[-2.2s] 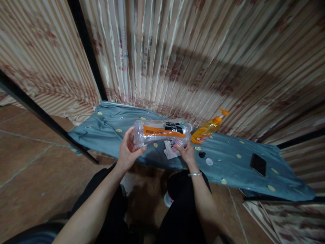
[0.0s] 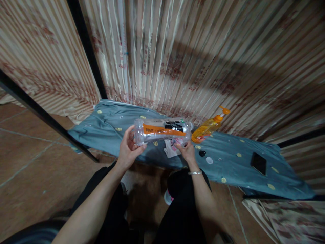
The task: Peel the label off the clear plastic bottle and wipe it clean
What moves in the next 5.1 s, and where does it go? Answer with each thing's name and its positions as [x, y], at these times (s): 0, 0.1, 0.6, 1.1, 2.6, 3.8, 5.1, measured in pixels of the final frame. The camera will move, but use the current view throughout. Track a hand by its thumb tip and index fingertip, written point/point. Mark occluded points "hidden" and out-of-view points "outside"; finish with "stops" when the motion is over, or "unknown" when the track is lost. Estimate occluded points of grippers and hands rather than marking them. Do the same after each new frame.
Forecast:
left hand: [148, 146]/[137, 127] [147, 146]/[137, 127] [147, 145]/[137, 127] [148, 145]/[137, 126] [148, 145]/[137, 126] [146, 151]/[135, 133] [142, 153]/[131, 133]

